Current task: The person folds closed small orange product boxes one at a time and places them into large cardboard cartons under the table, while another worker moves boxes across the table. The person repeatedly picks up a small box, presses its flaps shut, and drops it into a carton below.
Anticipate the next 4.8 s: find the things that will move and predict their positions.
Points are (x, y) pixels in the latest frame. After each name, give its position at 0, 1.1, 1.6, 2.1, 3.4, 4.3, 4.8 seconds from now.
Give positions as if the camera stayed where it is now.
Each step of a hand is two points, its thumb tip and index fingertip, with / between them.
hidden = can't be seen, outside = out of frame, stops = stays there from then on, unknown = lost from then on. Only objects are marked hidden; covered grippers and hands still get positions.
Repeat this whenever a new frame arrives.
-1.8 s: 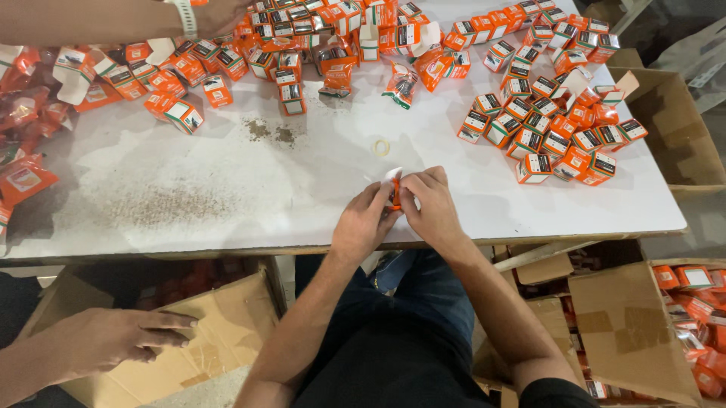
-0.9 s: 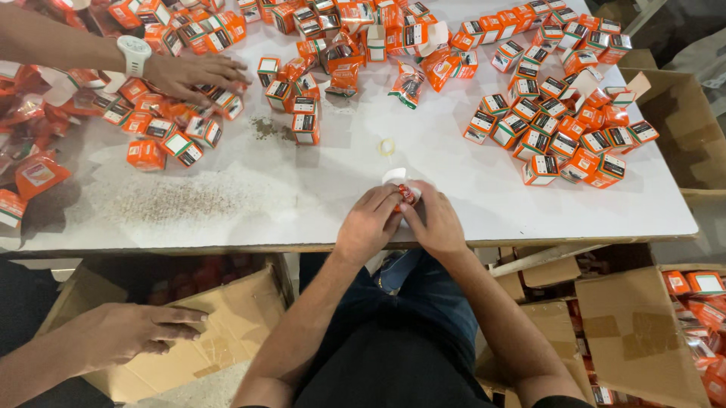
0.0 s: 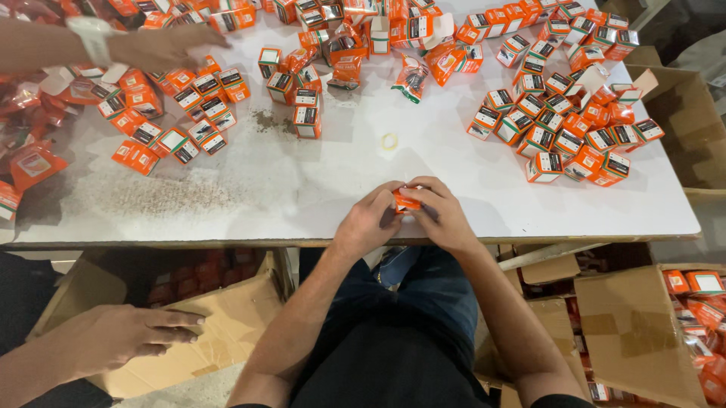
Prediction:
small orange product box: (406, 199) (407, 197) (483, 135) stops
small orange product box: hidden hidden hidden (372, 161) (404, 207) (397, 211) (398, 202)
orange plastic packet: hidden hidden hidden hidden (431, 198) (414, 196) (402, 205)
left hand: (399, 217)/(398, 191) (399, 216)/(404, 202) (337, 95)/(340, 73) (368, 184)/(370, 155) (385, 227)/(399, 212) (401, 228)/(393, 185) (398, 226)/(393, 193)
right hand: (412, 213)/(404, 193) (415, 214)/(409, 200) (449, 196)/(454, 179) (378, 144)/(372, 125) (420, 199)/(427, 177) (422, 227)/(416, 204) (409, 206)/(405, 192)

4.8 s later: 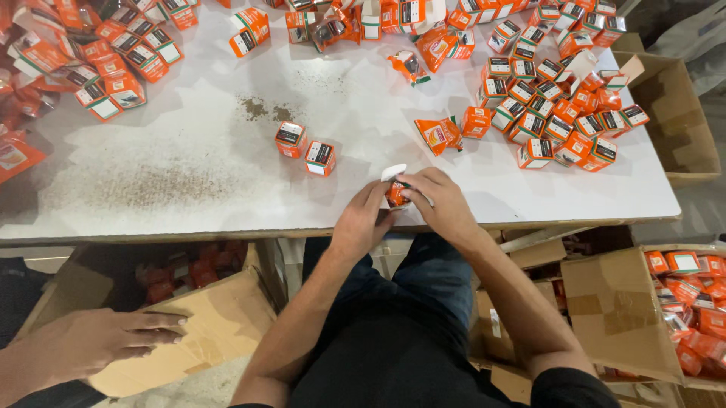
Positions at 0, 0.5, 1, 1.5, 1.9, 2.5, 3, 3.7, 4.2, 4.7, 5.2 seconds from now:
small orange product box: hidden hidden hidden hidden hidden hidden hidden (323, 57) (323, 57) (346, 76) (387, 123)
orange plastic packet: (439, 134) (439, 134) (439, 134) (439, 134) (439, 134) (439, 134) (439, 134) (439, 134) (439, 134) (417, 178) (430, 179)
left hand: (394, 215)/(388, 182) (395, 209)/(386, 186) (396, 212)/(393, 197) (393, 213)/(380, 198) (393, 218)/(392, 199) (393, 216)/(389, 198) (388, 210)/(384, 193) (383, 217)/(392, 207) (403, 200)/(401, 169) (329, 79)/(335, 67) (369, 109)/(359, 102)
right hand: (405, 195)/(401, 181) (400, 201)/(400, 184) (414, 203)/(413, 183) (405, 212)/(397, 194) (401, 210)/(396, 197) (411, 207)/(403, 195) (396, 208)/(390, 196) (405, 215)/(395, 201) (468, 145)/(475, 129) (413, 184)/(422, 168) (415, 181)/(437, 154)

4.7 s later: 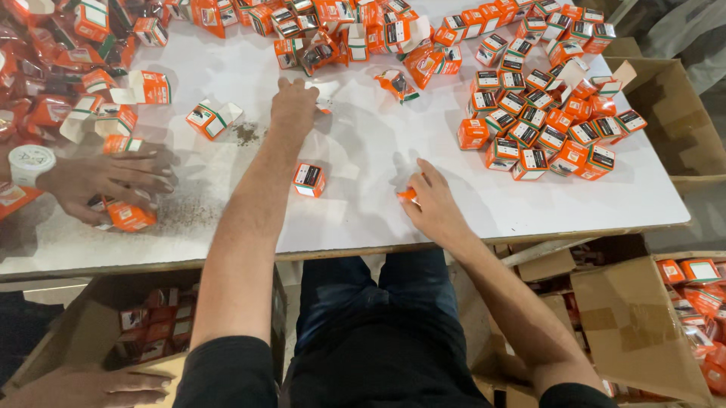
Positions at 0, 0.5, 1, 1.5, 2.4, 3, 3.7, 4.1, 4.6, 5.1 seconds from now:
small orange product box: (319, 100) (355, 144) (387, 207) (377, 206) stops
orange plastic packet: (408, 195) (420, 195) (420, 218) (408, 201) (425, 219) (382, 197) (373, 207) hidden hidden hidden
left hand: (314, 102)/(320, 90) (354, 129)/(344, 123) (370, 201)/(369, 198) (365, 200)/(359, 198) (384, 228)/(374, 196) (385, 224)/(374, 198) (383, 224)/(359, 198) (374, 224)/(372, 198) (375, 223)/(367, 198) (378, 225)/(370, 204)
right hand: (404, 201)/(413, 185) (405, 198)/(426, 171) (421, 200)/(412, 190) (396, 194)/(401, 178) (413, 229)/(432, 201) (379, 208)/(384, 190) (377, 206)/(373, 200) (382, 217)/(377, 198) (383, 207)/(374, 194) (382, 206)/(385, 186)

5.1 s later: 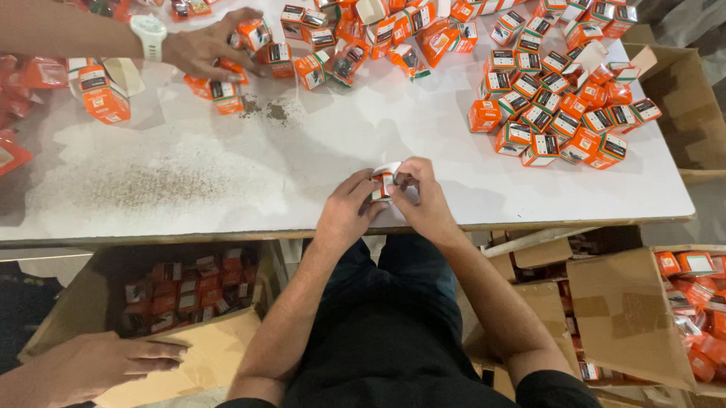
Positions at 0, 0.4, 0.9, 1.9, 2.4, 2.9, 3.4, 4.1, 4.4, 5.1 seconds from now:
small orange product box: (383, 186) (383, 190) (381, 189) (309, 123) (270, 86) (270, 86) (270, 86) hidden hidden hidden
small orange product box: hidden hidden hidden hidden (354, 90) (395, 207) (392, 208) (381, 196) (387, 198) (388, 198)
orange plastic packet: (346, 62) (346, 62) (346, 62) (343, 56) (381, 121) (422, 194) (397, 189) (393, 198) (391, 203) (388, 196)
left hand: (384, 207)/(377, 184) (385, 206)/(366, 181) (383, 207)/(370, 182) (326, 55)/(330, 35) (363, 116)/(342, 83) (379, 235)/(383, 208) (399, 230)/(390, 205) (386, 216)/(381, 169) (392, 220)/(389, 181) (387, 215)/(372, 190)
right hand: (390, 188)/(394, 166) (386, 201)/(379, 179) (384, 202)/(378, 184) (335, 68)/(336, 27) (390, 172)/(379, 157) (402, 192)/(414, 172) (398, 187)/(412, 179) (391, 217)/(384, 190) (394, 204)/(391, 194) (391, 214)/(390, 195)

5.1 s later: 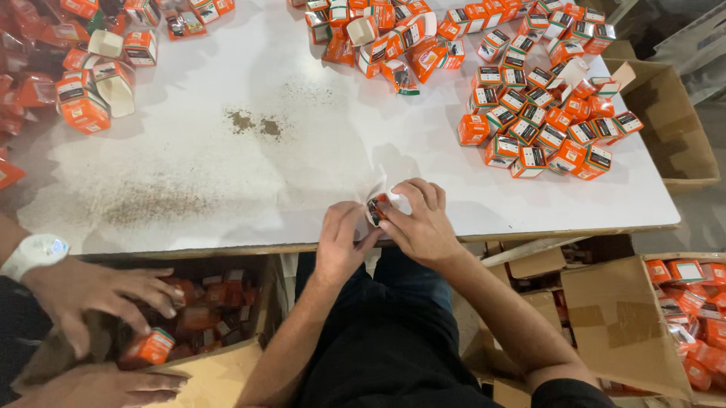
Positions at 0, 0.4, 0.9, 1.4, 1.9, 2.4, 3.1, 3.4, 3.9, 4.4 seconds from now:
small orange product box: (380, 210) (384, 206) (383, 214) (380, 213) (283, 252) hidden hidden hidden hidden hidden
small orange product box: (362, 32) (362, 32) (362, 32) (362, 32) (362, 32) (362, 32) (397, 108) (402, 121) (387, 237) (389, 243)
small orange product box: hidden hidden hidden hidden hidden hidden (385, 137) (384, 152) (389, 141) (389, 141)
orange plastic packet: (398, 77) (398, 77) (398, 77) (398, 77) (398, 77) (382, 132) (412, 175) (425, 194) (403, 209) (418, 235)
orange plastic packet: (339, 50) (339, 50) (339, 50) (339, 50) (339, 50) (346, 48) (371, 118) (368, 115) (363, 119) (363, 119)
left hand: (380, 227)/(364, 202) (384, 230)/(379, 213) (376, 230)/(369, 212) (375, 229)/(378, 217) (276, 249)/(283, 238) (361, 65)/(349, 18) (391, 136)/(386, 107) (369, 148)/(387, 131) (369, 233)/(384, 217) (381, 232)/(386, 220)
right hand: (383, 226)/(382, 207) (397, 224)/(396, 198) (391, 225)/(383, 208) (389, 228)/(380, 210) (395, 126)/(406, 96) (363, 144)/(373, 117) (396, 205)/(394, 192) (423, 184)/(417, 175) (389, 206)/(391, 192) (402, 246)/(396, 216)

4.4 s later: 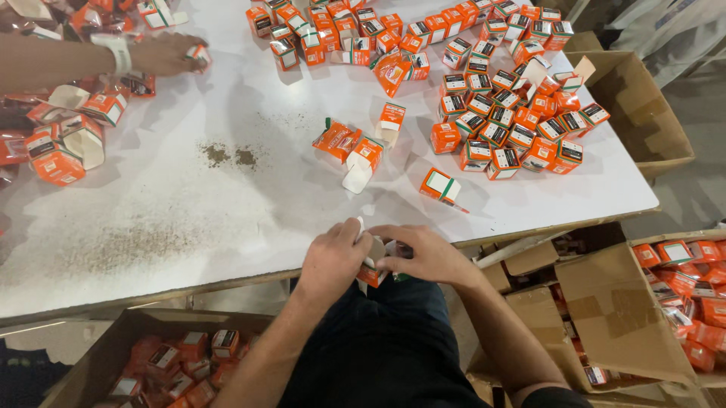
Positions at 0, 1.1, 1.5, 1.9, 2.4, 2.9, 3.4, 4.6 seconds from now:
small orange product box: (371, 261) (362, 224) (351, 215) (358, 213) (349, 214) (357, 220) (355, 214) (359, 231)
orange plastic packet: (397, 249) (390, 236) (383, 224) (371, 238) (347, 214) (356, 223) hidden hidden
left hand: (361, 251)/(364, 238) (341, 241)/(349, 226) (333, 230)/(335, 219) (358, 236)/(351, 207) (358, 239)/(348, 201) (355, 243)/(352, 210) (353, 248)/(351, 218) (360, 247)/(352, 229)
right hand: (382, 263)/(373, 234) (381, 223)/(377, 213) (374, 210)/(371, 201) (376, 249)/(384, 211) (362, 230)/(355, 213) (363, 215)/(368, 205) (364, 232)/(364, 216) (368, 237)/(363, 222)

